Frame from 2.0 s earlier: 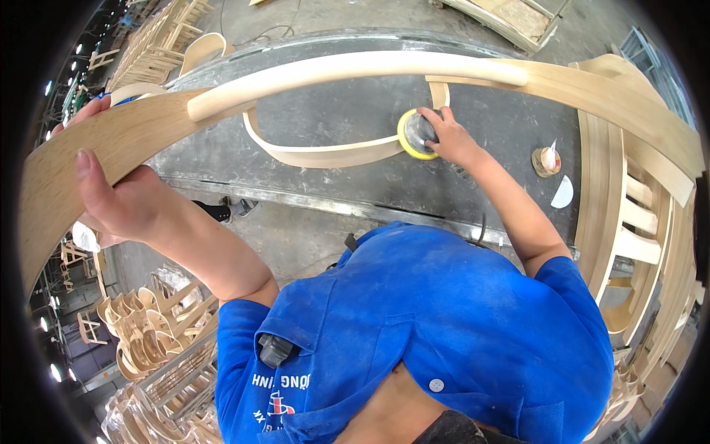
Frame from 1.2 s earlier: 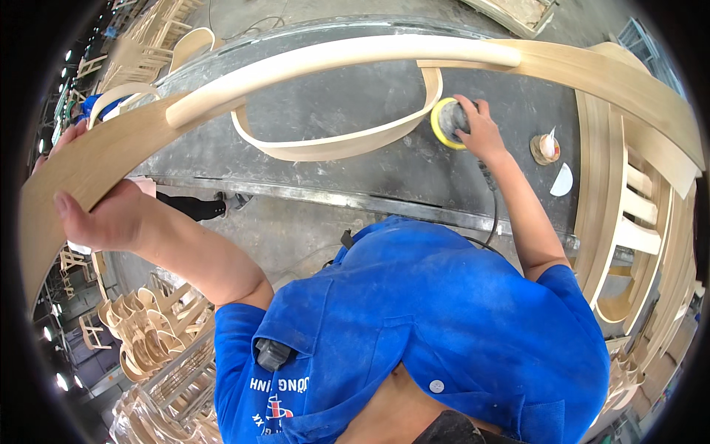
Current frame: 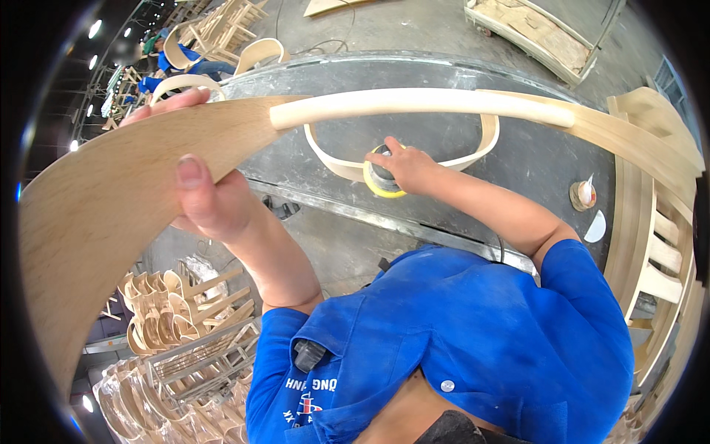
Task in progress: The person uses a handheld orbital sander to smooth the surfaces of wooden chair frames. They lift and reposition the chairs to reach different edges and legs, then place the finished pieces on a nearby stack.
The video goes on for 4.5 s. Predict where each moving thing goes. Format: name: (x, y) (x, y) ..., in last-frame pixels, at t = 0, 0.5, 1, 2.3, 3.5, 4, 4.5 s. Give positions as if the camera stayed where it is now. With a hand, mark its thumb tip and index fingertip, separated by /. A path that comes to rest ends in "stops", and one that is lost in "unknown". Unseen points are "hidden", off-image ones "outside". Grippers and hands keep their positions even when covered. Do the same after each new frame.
wooden chair back frame: (410, 102) (435, 91) (371, 98) (443, 75) (403, 29) (365, 34) (386, 60)
orbital sander with yellow pad: (385, 172) (333, 152) (509, 190) (542, 210) stops
left hand: (186, 153)/(138, 109) (205, 146)/(156, 104) (251, 42)/(204, 21) outside (287, 171)/(274, 161) (90, 252)/(75, 252) outside
right hand: (398, 172)/(369, 161) (337, 153)/(315, 140) (513, 195)/(514, 162) (463, 86)/(458, 41) (504, 13)/outside outside (473, 57)/(453, 68)

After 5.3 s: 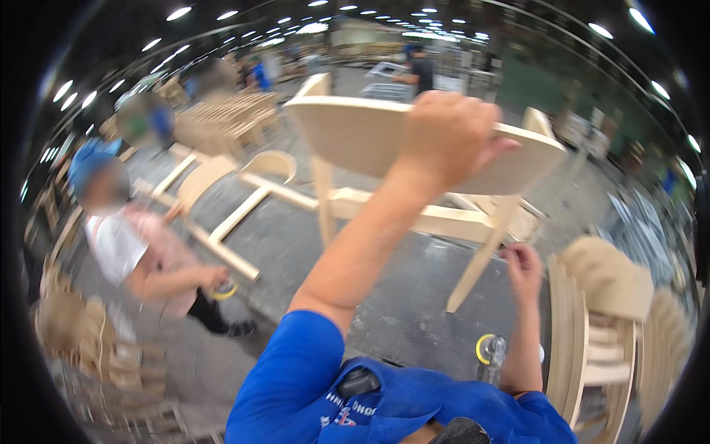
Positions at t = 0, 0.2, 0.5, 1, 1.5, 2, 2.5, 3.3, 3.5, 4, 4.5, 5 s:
wooden chair back frame: (427, 216) (436, 204) (463, 226) (515, 304) (498, 344) (526, 377) (497, 385) (398, 370) (383, 352) (352, 331) (338, 321) (329, 310)
left hand: (512, 148)/(479, 127) (508, 133)/(477, 117) (505, 136)/(470, 120) (485, 347)/(422, 331) outside outside outside/(390, 437) (363, 418)/(370, 418) (322, 394)/(321, 400) (291, 359)/(249, 348) (258, 342)/(219, 305) (242, 332)/(214, 267)
right hand: (508, 252)/(505, 250) (482, 292)/(483, 290) (488, 327)/(490, 324) (533, 317)/(532, 313) (587, 298)/(610, 231) (589, 288)/(616, 224) (535, 396)/(554, 371) (530, 399)/(560, 364) (540, 393)/(567, 358) (553, 376)/(578, 349) (553, 378)/(581, 352) (565, 380)/(588, 353)

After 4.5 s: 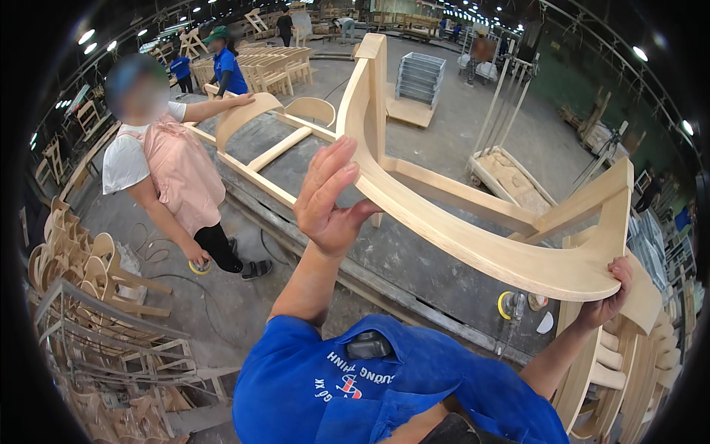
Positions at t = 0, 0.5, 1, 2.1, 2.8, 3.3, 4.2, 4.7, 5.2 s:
wooden chair back frame: (460, 196) (446, 192) (447, 194) (498, 185) (505, 185) (509, 187) (545, 204) (556, 210) (556, 219)
left hand: (388, 208)/(356, 164) (371, 197)/(347, 134) (362, 144)/(361, 121) (483, 174)/(463, 136) (476, 180)/(468, 139) (431, 234)/(437, 208) (503, 313)/(526, 277) (455, 253)/(462, 242) (451, 178)/(443, 161)
right hand: (598, 285)/(614, 269) (604, 291)/(618, 273) (603, 302)/(616, 288) (631, 199)/(664, 186) (644, 184)/(665, 168) (658, 159)/(666, 147) (599, 160)/(637, 165) (636, 193)/(653, 172) (638, 205)/(649, 190)

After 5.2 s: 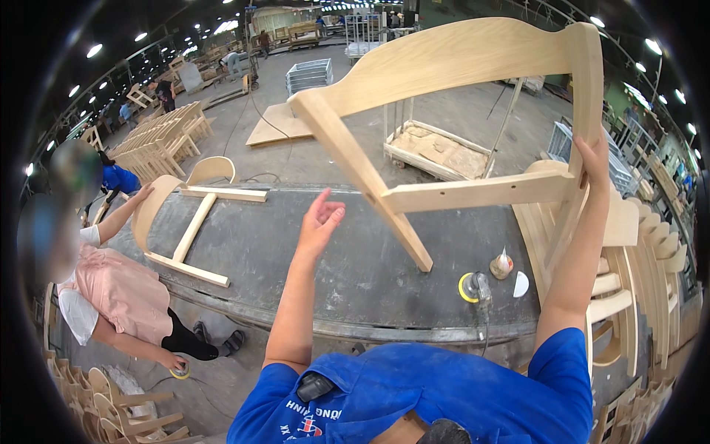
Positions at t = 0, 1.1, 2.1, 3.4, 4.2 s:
wooden chair back frame: (483, 192) (502, 158) (456, 177) (474, 183) (431, 168)
left hand: (340, 210)/(329, 190) (453, 205)/(416, 161) (384, 194)/(380, 180) (527, 122)/(495, 75) (372, 153)/(357, 165)
right hand: (577, 137)/(584, 114) (453, 180)/(458, 130) (534, 153)/(527, 127) unknown

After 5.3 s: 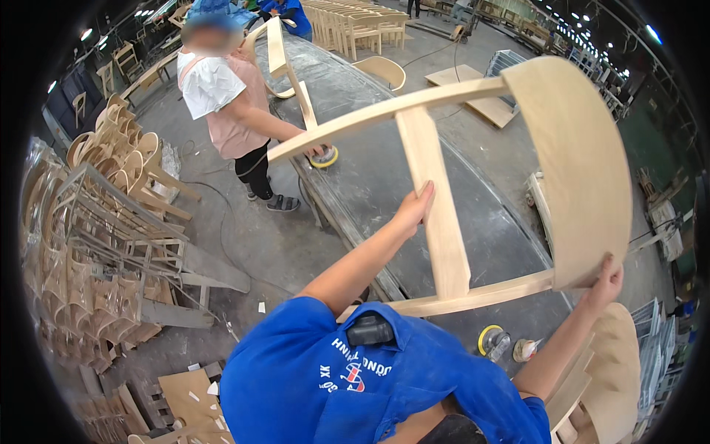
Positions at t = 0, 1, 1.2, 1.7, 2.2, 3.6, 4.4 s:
wooden chair back frame: (438, 205) (390, 236) (391, 237) (392, 238) (393, 239) (383, 213) (378, 171)
left hand: (433, 180)/(435, 190) (385, 229)/(384, 238) (390, 247)/(391, 254) (395, 260)/(393, 266) (394, 259)/(394, 266) (375, 203)/(372, 220) (373, 171)/(375, 186)
right hand: (609, 257)/(609, 253) (528, 223)/(521, 226) (523, 222)/(518, 225) (511, 290)/(522, 286) (467, 303)/(462, 304) (447, 275)/(443, 279) (441, 208)/(439, 217)

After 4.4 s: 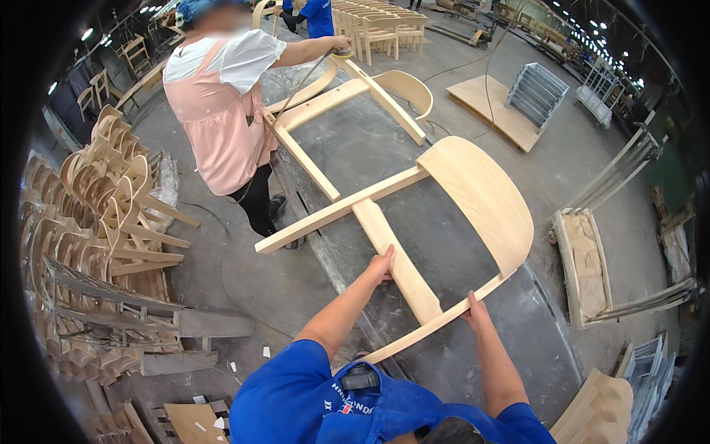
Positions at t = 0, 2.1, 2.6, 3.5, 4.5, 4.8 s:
right hand: (467, 291)/(463, 296) (433, 418)/(426, 412) (429, 416)/(424, 407) (365, 398)/(358, 378) (383, 388)/(386, 383) (384, 386)/(385, 385)

